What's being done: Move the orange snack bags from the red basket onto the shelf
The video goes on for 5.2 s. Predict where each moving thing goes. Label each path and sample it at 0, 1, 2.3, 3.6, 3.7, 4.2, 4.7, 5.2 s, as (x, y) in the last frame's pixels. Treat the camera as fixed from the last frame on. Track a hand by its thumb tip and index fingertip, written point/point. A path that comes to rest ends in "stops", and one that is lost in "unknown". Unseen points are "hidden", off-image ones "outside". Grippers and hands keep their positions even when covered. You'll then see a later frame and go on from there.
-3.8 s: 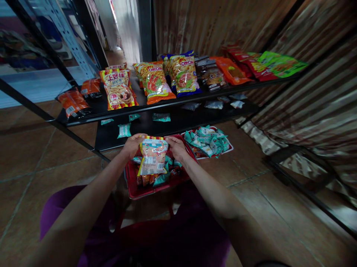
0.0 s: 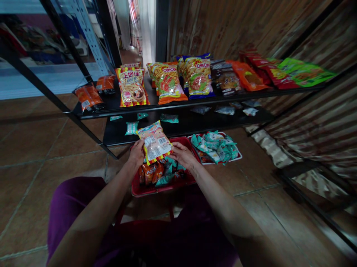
yellow and red striped snack bag: (155, 142) (153, 143) (159, 141) (158, 142) (157, 142) (155, 145) (153, 150) (146, 144)
left hand: (145, 137)/(144, 139) (145, 140)/(143, 141) (154, 136)/(160, 138) (154, 147)/(151, 143) (153, 148)/(150, 143) (146, 140)/(146, 140) (140, 135)/(141, 139) (133, 133)/(132, 137)
right hand: (171, 148)/(172, 147) (166, 152)/(160, 141) (166, 154)/(165, 142) (166, 143)/(167, 141) (164, 144)/(165, 143) (162, 145)/(162, 144) (160, 148)/(160, 148) (160, 154)/(158, 149)

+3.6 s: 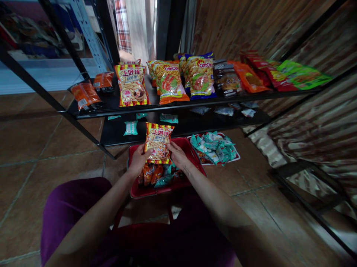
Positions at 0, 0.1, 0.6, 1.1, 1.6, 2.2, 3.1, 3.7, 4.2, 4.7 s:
yellow and red striped snack bag: (158, 143) (158, 144) (156, 146) (154, 151) (146, 146) (149, 144) (156, 139) (161, 155) (157, 152) (152, 140)
left hand: (155, 149)/(151, 144) (154, 150)/(151, 145) (146, 142)/(146, 141) (141, 136)/(141, 140) (132, 134)/(131, 138) (134, 134)/(135, 137) (150, 155)/(149, 149) (152, 168)/(151, 163) (147, 167)/(149, 161) (142, 154)/(144, 149)
right hand: (167, 145)/(168, 142) (165, 146)/(166, 144) (163, 146)/(163, 145) (161, 149)/(160, 150) (161, 156)/(159, 151) (162, 158)/(161, 148) (166, 152)/(166, 145) (174, 141)/(174, 141) (168, 138)/(165, 139) (159, 139)/(158, 137)

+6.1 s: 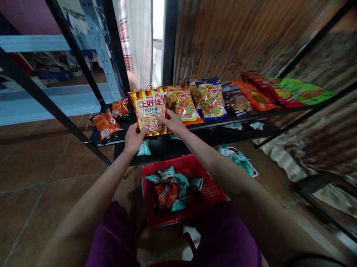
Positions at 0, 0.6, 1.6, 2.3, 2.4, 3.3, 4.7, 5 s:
left hand: (147, 127)/(144, 126) (150, 126)/(140, 116) (151, 125)/(144, 115) (149, 119)/(144, 112) (149, 118)/(144, 112) (148, 118)/(144, 113) (145, 112)/(142, 109) (145, 112)/(143, 111)
right hand: (157, 117)/(156, 111) (160, 116)/(159, 109) (157, 116)/(161, 103) (155, 115)/(159, 105) (155, 114)/(158, 105) (154, 114)/(158, 103) (156, 107)/(160, 99) (156, 109)/(160, 101)

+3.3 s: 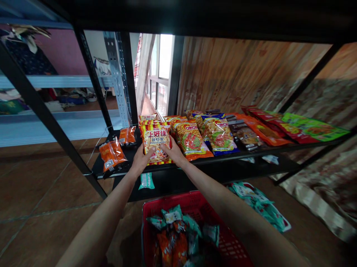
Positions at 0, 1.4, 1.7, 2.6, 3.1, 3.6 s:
left hand: (154, 149)/(150, 143) (152, 143)/(148, 139) (151, 142)/(149, 141) unknown
right hand: (160, 146)/(165, 133) (163, 138)/(166, 130) (162, 140)/(167, 131) (165, 141)/(168, 133) (163, 140)/(166, 130) (164, 136)/(166, 129)

